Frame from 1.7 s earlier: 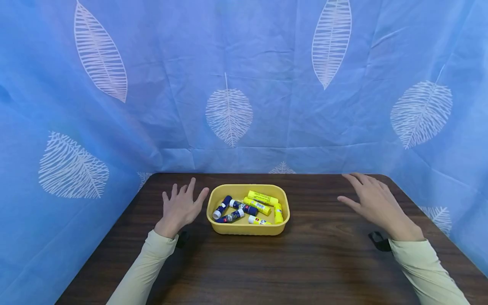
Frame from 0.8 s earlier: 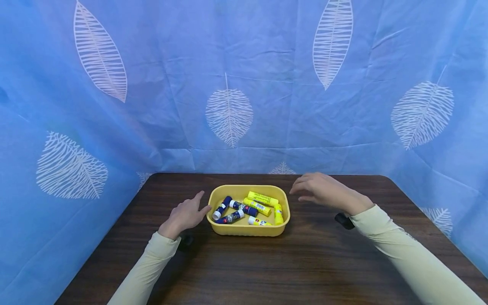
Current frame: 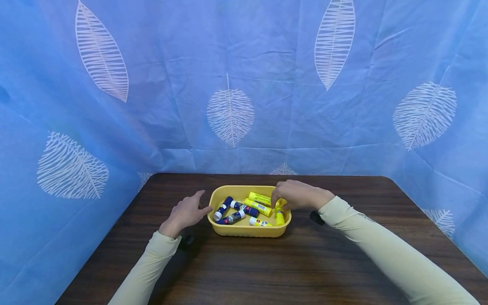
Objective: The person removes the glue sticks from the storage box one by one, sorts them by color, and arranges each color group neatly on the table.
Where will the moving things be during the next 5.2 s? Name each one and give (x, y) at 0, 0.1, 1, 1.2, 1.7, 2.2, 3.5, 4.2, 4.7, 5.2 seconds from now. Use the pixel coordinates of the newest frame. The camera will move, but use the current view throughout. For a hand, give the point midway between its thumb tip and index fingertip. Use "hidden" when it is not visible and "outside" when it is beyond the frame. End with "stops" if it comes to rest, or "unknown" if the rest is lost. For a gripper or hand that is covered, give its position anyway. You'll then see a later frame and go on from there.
yellow glue stick: (280, 215) (280, 215) (277, 217) (277, 217) (276, 217) (274, 216) (294, 186) (305, 183) (303, 189) (300, 201)
right hand: (285, 211) (285, 212) (285, 222) (284, 222) (285, 220) (281, 214) (301, 187) (312, 184) (311, 190) (308, 202)

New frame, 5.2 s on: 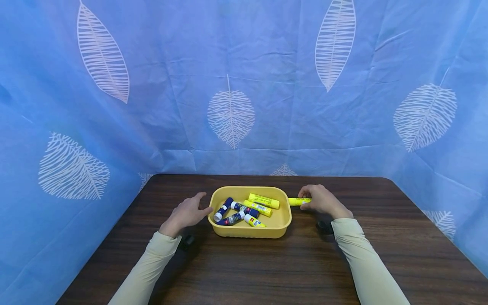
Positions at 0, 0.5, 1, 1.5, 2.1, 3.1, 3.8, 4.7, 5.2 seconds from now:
yellow glue stick with white cap: (255, 222) (255, 222) (255, 222) (255, 222) (255, 222) (255, 222) (254, 222) (262, 211) (287, 198)
left hand: (217, 202) (217, 203) (218, 202) (218, 203) (218, 203) (218, 203) (219, 203) (220, 210) (218, 216)
right hand: (308, 203) (307, 207) (306, 205) (307, 205) (305, 196) (269, 218) (266, 224) (273, 212) (298, 199)

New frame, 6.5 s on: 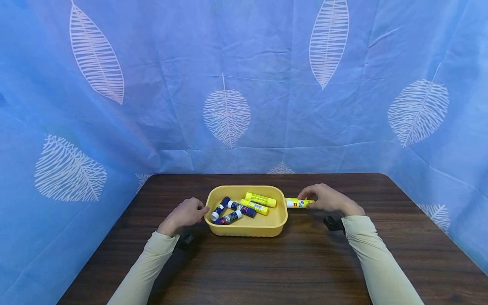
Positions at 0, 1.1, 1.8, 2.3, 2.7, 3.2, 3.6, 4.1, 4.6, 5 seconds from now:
right hand: (311, 204) (309, 210) (309, 208) (307, 202) (297, 199) (285, 205) (278, 209) (274, 211) stops

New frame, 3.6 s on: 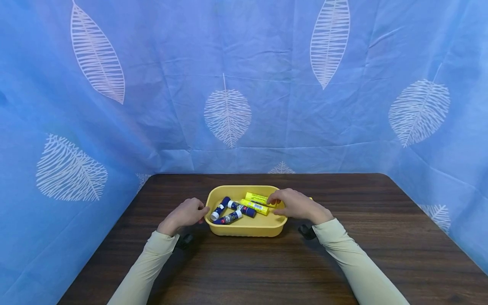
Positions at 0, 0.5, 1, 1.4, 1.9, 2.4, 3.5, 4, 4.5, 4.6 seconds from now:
yellow glue stick: (255, 207) (255, 207) (255, 207) (255, 206) (258, 203) (264, 200) (293, 207) (294, 208) (307, 211) (307, 213)
right hand: (278, 209) (274, 211) (272, 212) (272, 209) (276, 202) (286, 199) (315, 208) (312, 212) (324, 211) (324, 215)

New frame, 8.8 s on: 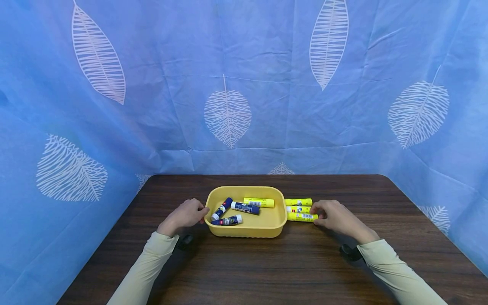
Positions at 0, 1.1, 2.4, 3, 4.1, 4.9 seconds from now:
right hand: (321, 219) (322, 217) (312, 202) (288, 192) (272, 203) (270, 205)

